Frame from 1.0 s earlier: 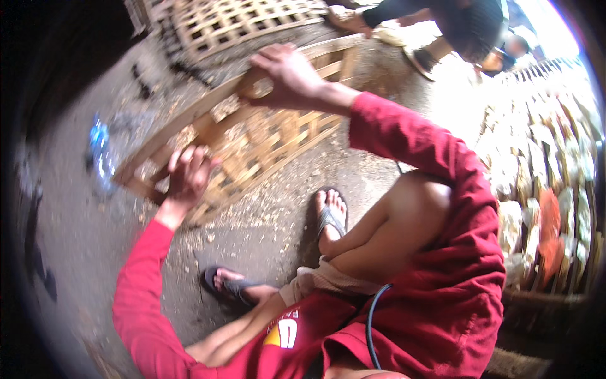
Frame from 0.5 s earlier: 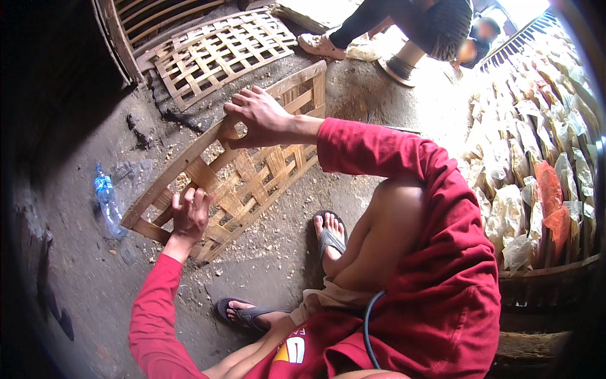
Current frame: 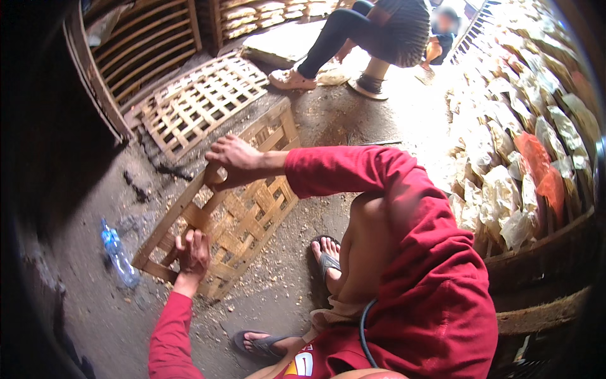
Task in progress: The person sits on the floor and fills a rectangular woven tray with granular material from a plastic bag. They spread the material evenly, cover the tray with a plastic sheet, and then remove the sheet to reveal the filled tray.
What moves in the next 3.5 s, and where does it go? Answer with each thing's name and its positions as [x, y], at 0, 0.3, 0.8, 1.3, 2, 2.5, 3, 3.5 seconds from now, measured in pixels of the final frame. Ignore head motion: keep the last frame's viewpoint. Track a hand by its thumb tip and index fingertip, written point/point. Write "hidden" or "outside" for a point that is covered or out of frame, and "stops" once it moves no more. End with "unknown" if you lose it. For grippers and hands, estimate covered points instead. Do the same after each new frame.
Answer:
rectangular woven bamboo tray: [229, 204] [232, 201] [222, 199] [218, 210] [219, 215] [216, 215] [232, 232] [245, 245]
left hand: [203, 242]/[199, 241] [197, 239]/[191, 239] [197, 232]/[191, 233] [197, 240]/[191, 241] [209, 232]/[206, 233] [203, 233]/[204, 235] [199, 245]/[191, 243] [187, 250]/[166, 236]
right hand: [210, 191]/[200, 157] [200, 190]/[195, 165] [194, 186]/[188, 163] [201, 188]/[189, 160] [210, 176]/[208, 169] [213, 165]/[209, 161] [205, 172]/[211, 171] [215, 205]/[235, 189]

